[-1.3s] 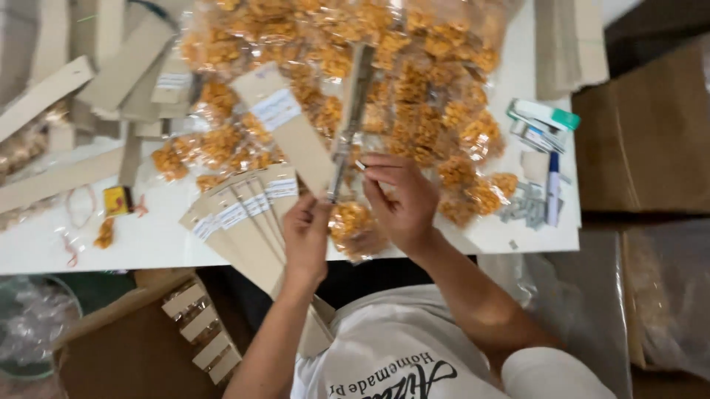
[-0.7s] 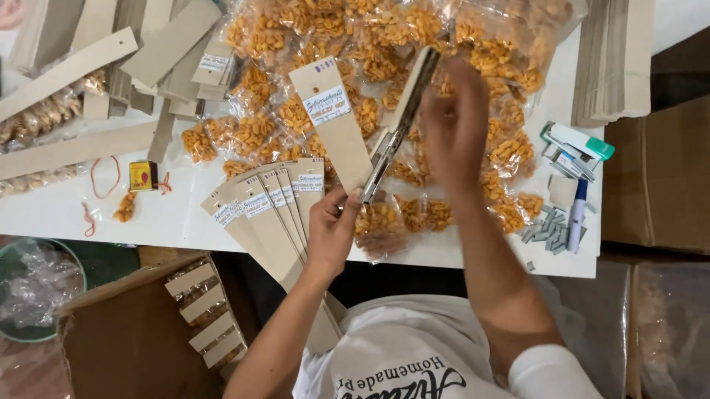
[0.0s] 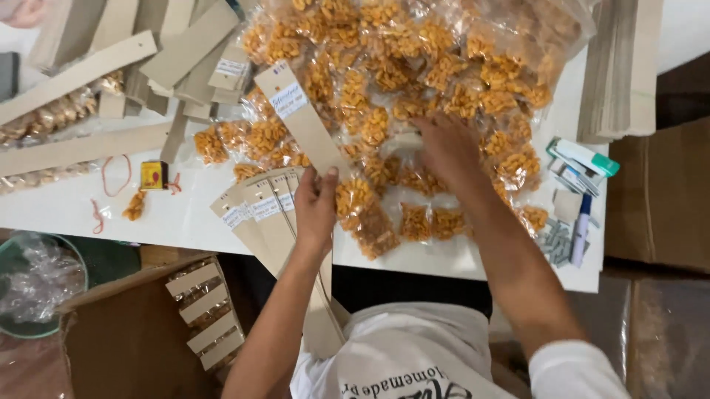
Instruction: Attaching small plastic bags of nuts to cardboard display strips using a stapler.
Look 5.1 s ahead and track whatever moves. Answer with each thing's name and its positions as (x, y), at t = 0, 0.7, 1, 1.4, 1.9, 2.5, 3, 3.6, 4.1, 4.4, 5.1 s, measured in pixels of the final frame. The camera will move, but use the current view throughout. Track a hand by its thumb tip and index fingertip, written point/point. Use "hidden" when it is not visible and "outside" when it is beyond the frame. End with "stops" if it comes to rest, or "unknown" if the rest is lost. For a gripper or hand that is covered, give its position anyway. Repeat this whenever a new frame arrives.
metal stapler with beige top: (408, 142) (378, 132) (378, 146) (402, 134) (376, 133) (377, 129) (397, 128) (372, 128) (370, 100) (412, 105) (352, 117)
cardboard strip with nut bags attached: (322, 153) (352, 152) (366, 162) (339, 165) (355, 162) (349, 176) (344, 175) (354, 178) (362, 182) (345, 189) (363, 198)
left hand: (332, 171)/(333, 167) (348, 167)/(354, 191) (355, 175)/(363, 203) (330, 170)/(333, 171) (338, 159)/(357, 163) (332, 175)/(342, 192) (324, 165)/(314, 160) (335, 160)/(344, 179) (343, 172)/(352, 176) (316, 165)/(309, 157) (344, 179)/(359, 169)
right hand: (416, 153)/(413, 123) (361, 143)/(371, 126) (379, 94)/(357, 89) (412, 140)/(403, 126) (355, 148)/(364, 131) (370, 124)/(370, 120) (408, 142)/(413, 123) (350, 142)/(360, 138) (361, 100)/(358, 104) (374, 132)/(389, 131) (358, 85)/(339, 117)

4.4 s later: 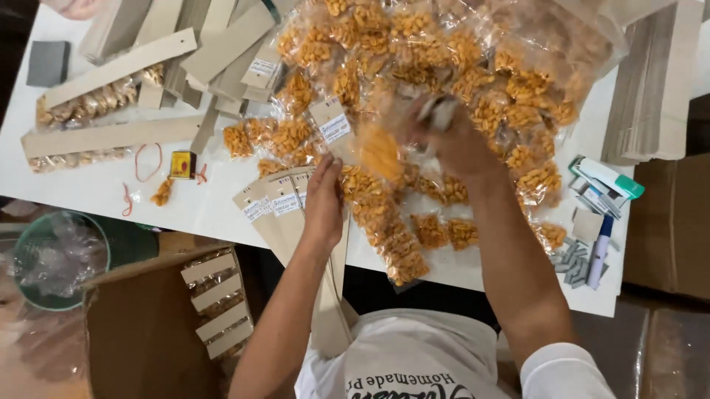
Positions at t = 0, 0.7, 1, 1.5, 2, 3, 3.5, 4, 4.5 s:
metal stapler with beige top: (437, 113) (378, 121) (414, 119) (482, 173) (514, 204) (434, 229) (433, 236) (408, 206) (434, 150)
cardboard strip with nut bags attached: (364, 191) (382, 200) (353, 214) (69, 377) hidden hidden hidden hidden hidden
long labeled cardboard strip: hidden hidden hidden hidden hidden (299, 230) (301, 147) (366, 113) (367, 107)
small bag of nuts: hidden hidden hidden hidden hidden (420, 224) (427, 208) (377, 232) (383, 210)
left hand: (338, 165)/(331, 157) (365, 180)/(380, 172) (327, 210)/(325, 239) (45, 391)/(66, 391) (240, 296)/(245, 290) (307, 305)/(299, 307) (330, 245)/(322, 232) (361, 204)/(375, 214) (371, 192)/(375, 182)
right hand: (397, 137)/(413, 137) (387, 91)/(365, 120) (396, 109)/(385, 121) (475, 140)/(476, 151) (488, 200)/(492, 202) (422, 236)/(444, 220) (442, 238)/(440, 221) (398, 213)/(404, 198) (400, 152)/(404, 153)

